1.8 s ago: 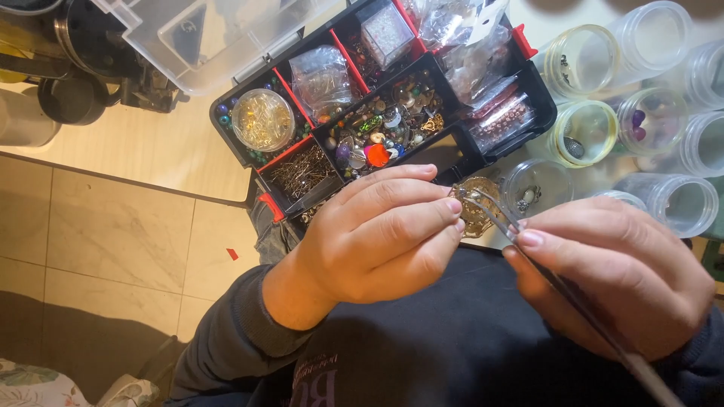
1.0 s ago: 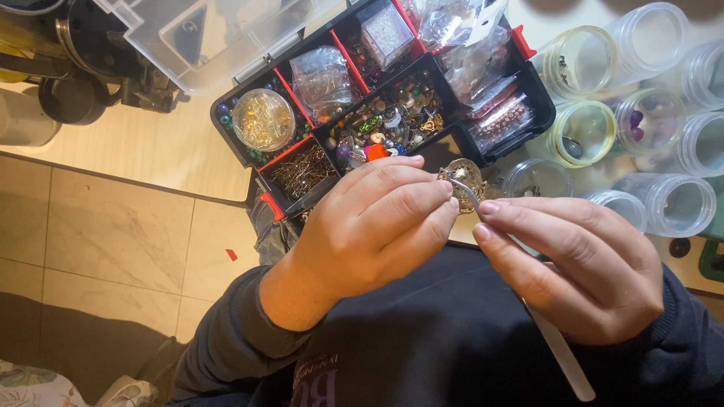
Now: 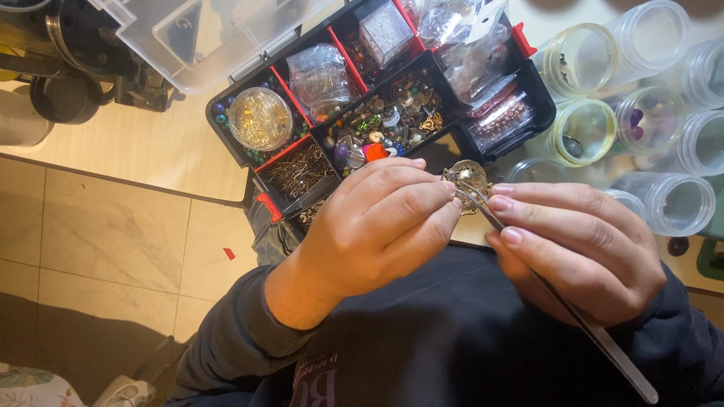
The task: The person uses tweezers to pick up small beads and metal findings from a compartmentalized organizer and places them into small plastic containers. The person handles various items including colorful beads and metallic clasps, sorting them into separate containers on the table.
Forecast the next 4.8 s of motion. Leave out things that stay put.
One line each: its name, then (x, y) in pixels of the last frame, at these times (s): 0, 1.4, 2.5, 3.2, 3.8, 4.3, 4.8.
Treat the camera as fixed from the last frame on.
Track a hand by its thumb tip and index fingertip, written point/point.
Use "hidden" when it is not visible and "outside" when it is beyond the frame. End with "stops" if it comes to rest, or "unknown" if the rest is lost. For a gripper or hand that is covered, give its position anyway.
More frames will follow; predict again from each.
curved metal tweezers: (557, 294) (516, 278) (603, 227) (588, 163) (706, 151) (492, 153) (500, 149)
round gold filigree brooch: (465, 187) (453, 177) (461, 180) (455, 178) (455, 185) (451, 189) (458, 186)
left hand: (451, 208)/(453, 210) (447, 198)/(446, 200) (451, 203)/(452, 209) (448, 206)/(451, 211) (431, 195)/(436, 200) (420, 183)/(419, 173) (433, 192)/(441, 166)
right hand: (494, 240)/(506, 231) (477, 206)/(470, 205) (504, 189)/(526, 190) (520, 164)/(526, 157) (681, 145)/(622, 166) (460, 197)/(468, 200) (469, 194)/(467, 194)

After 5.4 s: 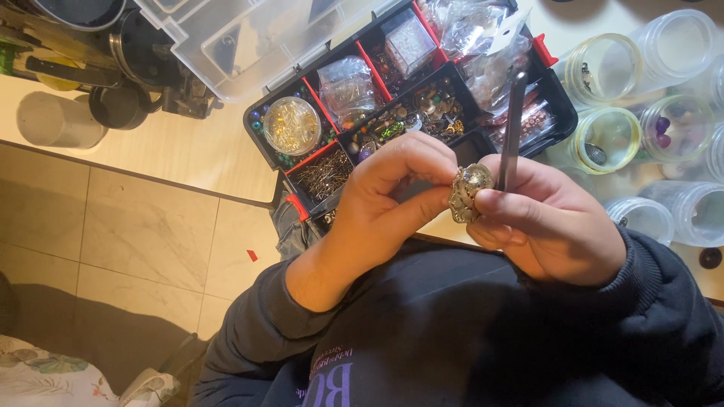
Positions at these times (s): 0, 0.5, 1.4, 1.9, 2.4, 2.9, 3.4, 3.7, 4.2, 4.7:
curved metal tweezers: (510, 147) (504, 186) (574, 143) (558, 139) (547, 139) (548, 158) (624, 191) (681, 206) outside outside
round gold filigree brooch: (471, 192) (470, 203) (516, 178) (509, 170) (500, 168) (502, 194) (576, 209) (640, 210) (722, 220) (697, 222)
tiny gold finding: hidden hidden (423, 165) (374, 100) hidden hidden hidden hidden hidden hidden
left hand: (456, 191)/(454, 183) (450, 199)/(459, 197) (420, 172)/(424, 158) (368, 107)/(369, 114) (396, 116)/(407, 103) (488, 194)/(502, 187) (563, 195)/(569, 195) (657, 201)/(641, 204) outside/(718, 209) (710, 189)/(717, 212)
right hand: (483, 197)/(481, 207) (479, 211)/(501, 230) (537, 193)/(524, 164) (527, 183)/(518, 173) (520, 179)/(517, 183) (538, 201)/(507, 176) (588, 222)/(584, 228) (652, 230)/(639, 223) outside outside

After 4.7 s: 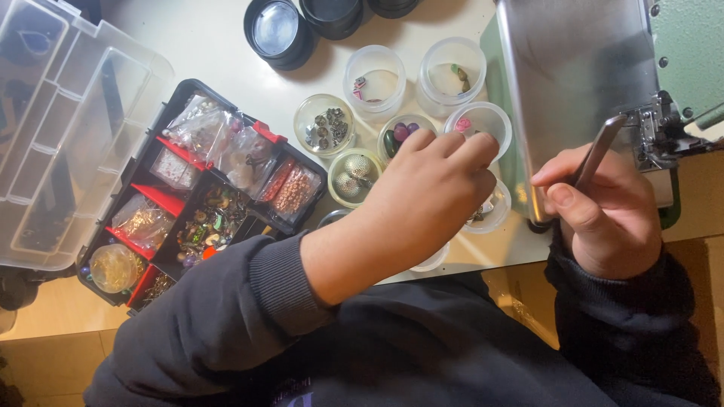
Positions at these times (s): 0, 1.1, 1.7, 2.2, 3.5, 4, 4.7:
curved metal tweezers: (592, 162) (248, 200) (244, 178) (362, 155) (505, 190) (369, 116) (237, 219)
clear plastic jar of dark metal charms: (430, 256) (430, 256) (430, 256) (430, 256) (419, 263) (125, 315) (71, 306)
left hand: (453, 184)/(458, 206) (114, 308)/(125, 303) (133, 301)/(138, 291) (144, 299)/(150, 291) (421, 299)/(413, 233) (146, 345)/(91, 270) (79, 342)/(81, 266)
right hand: (557, 191)/(540, 179) (241, 216)/(241, 199) (234, 191)/(246, 189) (357, 141)/(367, 135) (490, 203)/(478, 189) (365, 136)/(353, 117) (236, 224)/(224, 218)

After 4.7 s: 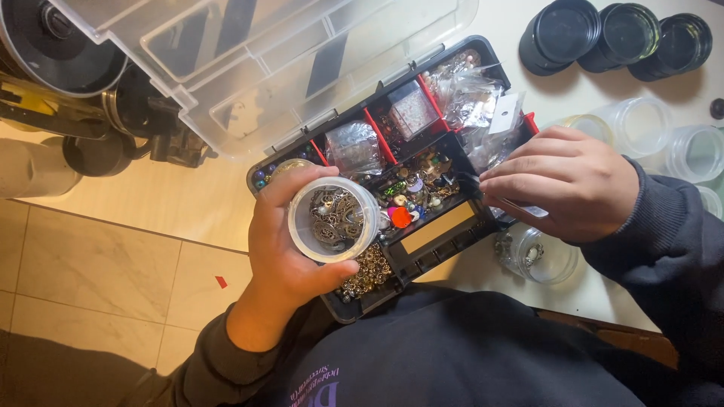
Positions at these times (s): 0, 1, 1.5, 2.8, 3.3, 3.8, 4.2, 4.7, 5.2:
curved metal tweezers: (503, 198) (547, 151) (505, 147) (506, 162) (545, 134) (597, 146) (501, 193) (490, 190) (530, 151)
clear plastic jar of dark metal charms: (334, 219) (364, 216) stops
left hand: (355, 266)/(329, 176) (398, 255)/(353, 180) (394, 253)/(348, 175) (394, 256)/(351, 175) (396, 256)/(353, 172) (392, 249)/(358, 171) stops
right hand: (493, 202)/(484, 190) (521, 166)/(539, 140) (486, 156)/(496, 148) (485, 166)/(493, 159) (526, 138)/(530, 130) (567, 154)/(581, 141) (487, 205)/(480, 190) (479, 195)/(469, 190) (493, 169)/(502, 154)

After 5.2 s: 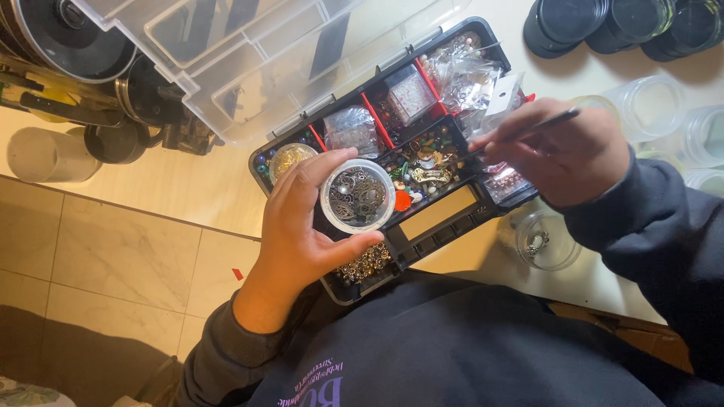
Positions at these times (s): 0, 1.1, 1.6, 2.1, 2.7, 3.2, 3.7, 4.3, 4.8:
curved metal tweezers: (523, 133) (519, 129) (589, 145) outside outside outside outside outside (538, 181)
clear plastic jar of dark metal charms: (358, 197) (358, 198) (357, 205) (417, 210) (456, 201) (430, 201) (422, 205) (411, 205) (340, 211)
gold and black metal clasp: (430, 175) (436, 176) (511, 194) (696, 272) (676, 259) (673, 257) (677, 256) outside hidden
left hand: (384, 234)/(350, 157) (385, 237)/(348, 157) (382, 244)/(352, 163) (426, 255)/(408, 163) (461, 250)/(446, 152) (439, 248)/(414, 156) (433, 243)/(415, 162) (429, 245)/(398, 160) (370, 244)/(316, 172)
right hand: (486, 153)/(494, 137) (501, 139)/(519, 118) (592, 135)/(599, 131) outside outside (713, 254)/outside (705, 251)/(716, 246) outside (528, 196)/(522, 173)

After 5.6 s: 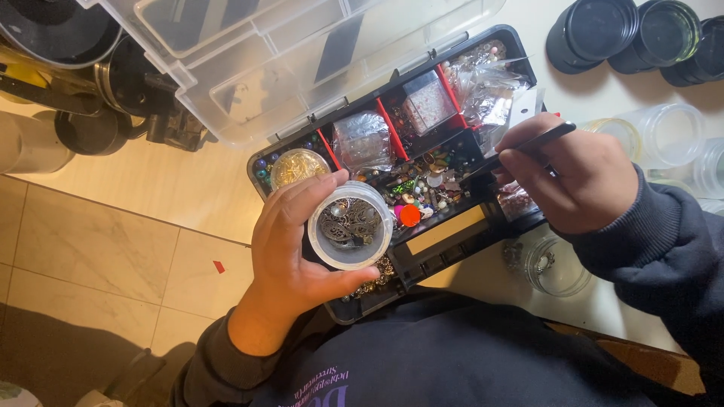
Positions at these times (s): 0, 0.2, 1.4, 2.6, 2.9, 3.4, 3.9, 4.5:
curved metal tweezers: (517, 153) (513, 151) (501, 248) (678, 346) (718, 351) (708, 329) outside (628, 238)
clear plastic jar of dark metal charms: (351, 225) (350, 226) (355, 226) (575, 290) (588, 265) (589, 258) (578, 272) (312, 259)
silver leaf-shaped ornament: hidden hidden (450, 186) (628, 276) (696, 280) (687, 283) (701, 287) hidden
left hand: (382, 270)/(333, 182) (382, 270)/(336, 181) (384, 268)/(343, 183) (571, 345)/(585, 247) (582, 316)/(596, 219) (585, 305)/(588, 208) (587, 334)/(554, 204) (315, 316)/(275, 200)
right hand: (512, 156)/(507, 151) (507, 154)/(500, 152) (510, 269)/(508, 260) (696, 388)/(705, 398) (723, 371)/outside (721, 356)/(714, 357) outside (607, 245)/(606, 225)

